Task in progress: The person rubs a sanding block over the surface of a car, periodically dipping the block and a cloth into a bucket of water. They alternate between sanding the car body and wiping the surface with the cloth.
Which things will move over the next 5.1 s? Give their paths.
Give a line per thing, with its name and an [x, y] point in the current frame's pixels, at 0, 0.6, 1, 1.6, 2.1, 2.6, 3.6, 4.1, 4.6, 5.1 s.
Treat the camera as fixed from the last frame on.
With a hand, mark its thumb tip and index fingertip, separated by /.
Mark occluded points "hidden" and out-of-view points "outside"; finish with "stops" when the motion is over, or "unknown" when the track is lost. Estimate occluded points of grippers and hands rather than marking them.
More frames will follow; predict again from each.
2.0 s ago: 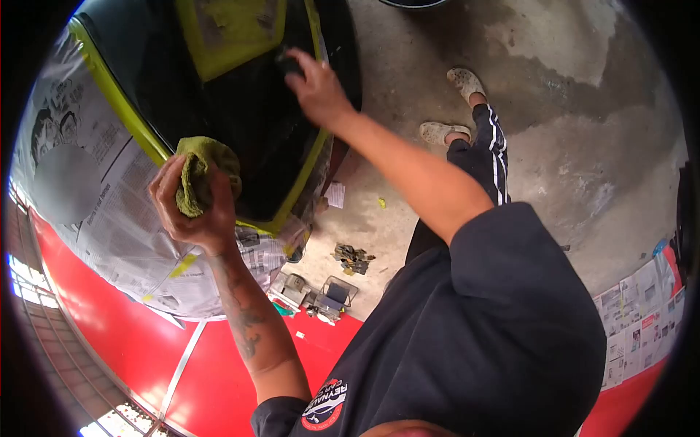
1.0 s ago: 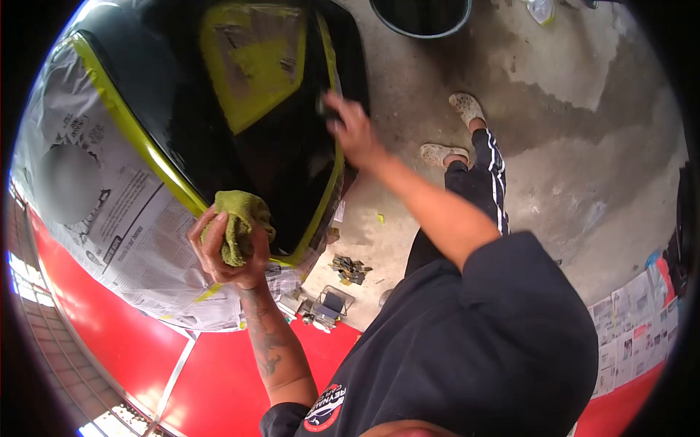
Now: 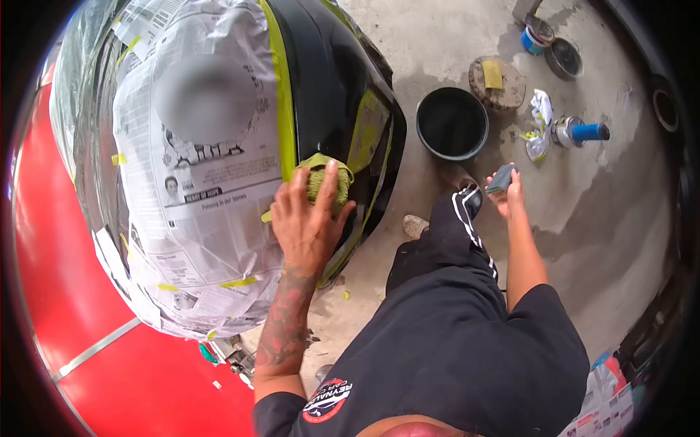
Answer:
green microfiber cloth: [327, 179] [328, 64] outside [328, 141] [335, 151] stops
green sanding block: [498, 186] [477, 121] [445, 73] [315, 62] [304, 63] [282, 22] [283, 8] [286, 3] outside [294, 22]
gray sandpaper sheet with yellow backing: [501, 178] [478, 117] [446, 70] [322, 51] [311, 50] [284, 14] [293, 5] [296, 2] outside [297, 13]
left hand: [343, 207]/[335, 166] [334, 93]/[334, 45] [314, 12]/outside [335, 161]/[330, 121] [340, 166]/[337, 138] stops
right hand: [513, 169]/[506, 164] [482, 99]/[473, 104] [442, 59]/[433, 54] [331, 79]/[319, 51] [321, 78]/[307, 56] [297, 36]/[286, 20] [292, 19]/[289, 5] [297, 16]/[296, 2] outside [307, 35]/[300, 16]

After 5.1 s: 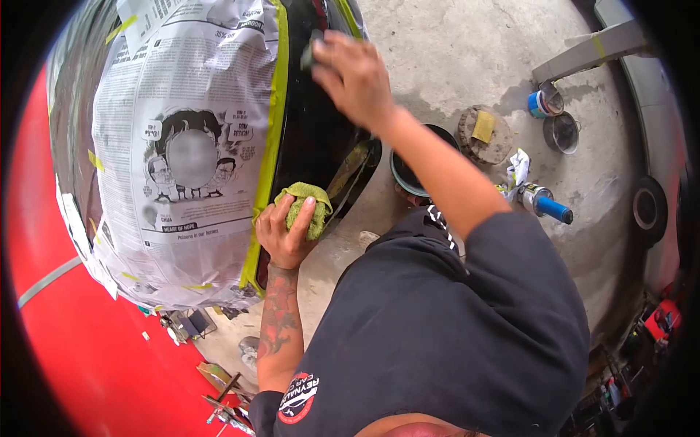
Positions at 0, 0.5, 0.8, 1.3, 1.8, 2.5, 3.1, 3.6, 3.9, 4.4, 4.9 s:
green microfiber cloth: [306, 208] [306, 208] [305, 208] [305, 209] [306, 209] [305, 209] [304, 208] [311, 186] [345, 44] [355, 166] [317, 205]
green sanding block: [308, 56] [303, 44] [306, 96] [300, 112] [305, 109] [307, 13] [306, 48] [327, 21] [369, 116] [383, 121] [303, 37]
gray sandpaper sheet with yellow backing: [316, 46] [309, 33] [316, 83] [310, 97] [313, 97] [317, 16] [317, 42] [336, 20] [378, 120] [393, 123] [312, 24]
left hand: [308, 214]/[311, 201] [308, 213]/[314, 199] [309, 214]/[314, 199] [307, 215]/[314, 200] [308, 214]/[314, 198] [309, 213]/[313, 199] [308, 213]/[314, 200] [314, 201]/[319, 171] [338, 59]/[342, 36] [351, 188]/[361, 154] [318, 222]/[323, 192]
right hand: [317, 75]/[317, 53] [310, 61]/[308, 40] [316, 115]/[312, 93] [312, 127]/[306, 105] [316, 119]/[308, 97] [316, 19]/[320, 3] [314, 69]/[315, 51] [331, 42]/[336, 23] [373, 137]/[378, 113] [386, 145]/[393, 116] [309, 57]/[311, 39]

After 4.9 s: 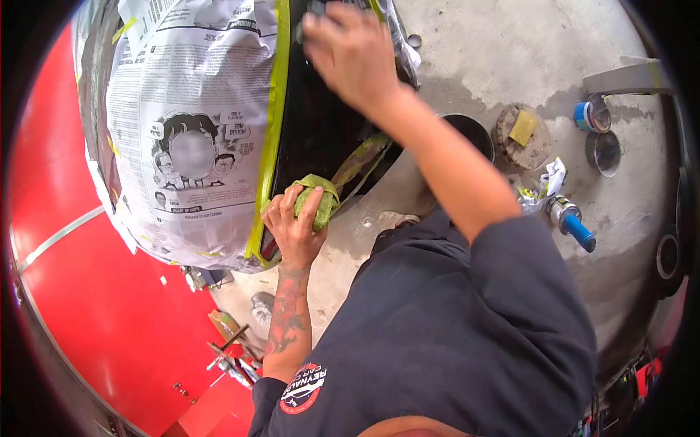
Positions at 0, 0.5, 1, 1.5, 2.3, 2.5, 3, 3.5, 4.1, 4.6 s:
green microfiber cloth: [315, 199] [313, 203] [313, 202] [314, 202] [282, 222] [260, 223] [272, 287] [303, 303] [295, 295] [302, 299]
green sanding block: [303, 29] [303, 17] [301, 17] [333, 48] [323, 81] [310, 104] [284, 159] [275, 190] [268, 219] [273, 195]
gray sandpaper sheet with yellow backing: [313, 15] [311, 10] [313, 14] [344, 40] [335, 72] [298, 198] [286, 148] [287, 155] [270, 213] [276, 189]
left hand: [316, 214]/[321, 189] [314, 218]/[318, 192] [316, 217]/[318, 193] [315, 212]/[319, 195] [293, 227]/[283, 216] [274, 223]/[256, 218] [279, 290]/[268, 283] [307, 307]/[302, 299] [300, 300]/[293, 291] [309, 303]/[304, 296]
right hand: [312, 50]/[311, 32] [310, 35]/[306, 13] [304, 29]/[308, 10] [341, 68]/[342, 47] [325, 101]/[330, 81] [298, 212]/[285, 206] [297, 170]/[286, 160] [282, 157]/[281, 139] [277, 227]/[267, 222] [282, 206]/[274, 196]

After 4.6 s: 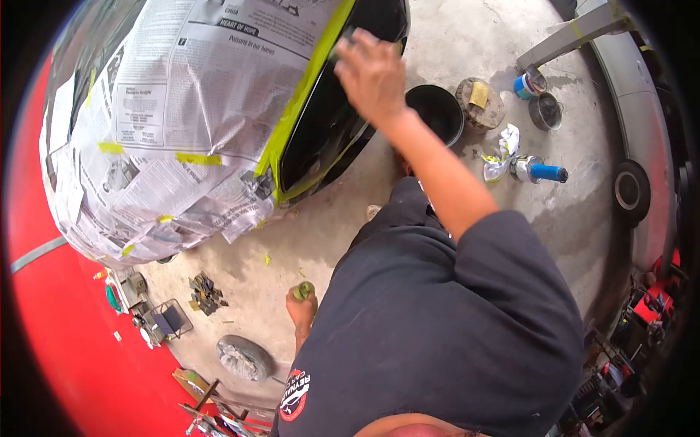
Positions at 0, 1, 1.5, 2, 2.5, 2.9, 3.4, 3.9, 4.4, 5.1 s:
green microfiber cloth: [303, 291] [308, 269] [289, 268] [299, 271] [307, 274] [316, 225] [342, 207] [350, 196] [350, 204] [366, 153]
green sanding block: [337, 50] hidden hidden [310, 123] [371, 41] outside hidden hidden hidden outside
gray sandpaper sheet with yellow backing: [346, 39] hidden hidden [316, 116] [381, 37] outside hidden hidden hidden outside
left hand: [312, 293]/[305, 287] [318, 273]/[307, 265] [299, 273]/[287, 261] [307, 277]/[295, 265] [315, 281]/[303, 269] [326, 234]/[312, 216] [353, 216]/[340, 198] [361, 204]/[348, 186] [362, 213]/[346, 195] [376, 168]/[364, 136]
right hand: [340, 69]/[341, 48] outside [354, 41]/[353, 21] [324, 138]/[318, 124] [372, 62]/[378, 41] outside outside outside outside outside

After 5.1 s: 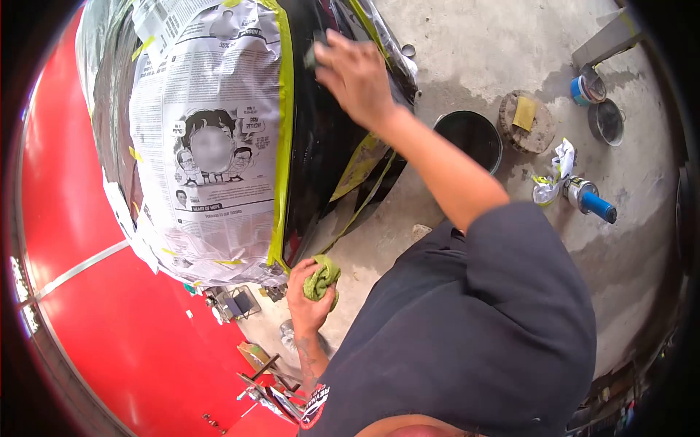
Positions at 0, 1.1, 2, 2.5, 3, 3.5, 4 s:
green microfiber cloth: [320, 279] [354, 281] [316, 319] [331, 322] [348, 324] [359, 323] [352, 319]
green sanding block: [312, 55] [383, 5] [285, 259] [371, 245] [483, 174] [454, 140] [349, 38]
gray sandpaper sheet with yellow backing: [320, 44] [356, 260] [317, 309] [332, 309] [351, 310] [360, 306] [354, 300]
left hand: [331, 286]/[319, 266] [361, 284]/[353, 270] [323, 323]/[317, 316] [356, 334]/[351, 326] [356, 328]/[348, 318] [365, 325]/[354, 315] [360, 319]/[349, 309]
right hand: [321, 78]/[317, 55] [392, 16]/outside [306, 264]/[279, 257] [386, 251]/[371, 241] [488, 183]/[484, 171] [461, 149]/[456, 133] [369, 49]/[351, 31]

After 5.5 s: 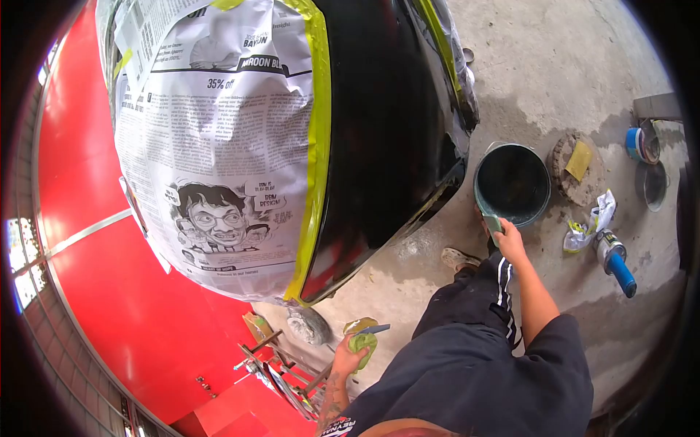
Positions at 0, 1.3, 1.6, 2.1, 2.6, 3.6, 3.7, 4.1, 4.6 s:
green microfiber cloth: [362, 345] [370, 341] [373, 340] [371, 342] [368, 341] [364, 343] [365, 342] [368, 336] [462, 289]
green sanding block: [493, 226] [505, 234] [506, 234] [495, 234] [500, 242] [401, 292] [387, 306] [383, 322] hidden
gray sandpaper sheet with yellow backing: [366, 328] [374, 325] [376, 325] [376, 326] [374, 325] [374, 323] [375, 323] [377, 318] [444, 268]
left hand: [368, 348]/[360, 336] [376, 345]/[367, 331] [378, 346]/[370, 331] [378, 348]/[370, 333] [374, 345]/[367, 331] [370, 347]/[362, 331] [371, 349]/[362, 331] [376, 345]/[357, 307] [384, 375]/[404, 347]
right hand: [497, 234]/[496, 219] [503, 234]/[507, 232] [505, 232]/[509, 235] [497, 225]/[499, 209] [505, 231]/[504, 224] [396, 298]/[392, 288] [382, 314]/[377, 306] [374, 348]/[370, 313] [485, 284]/[462, 256]

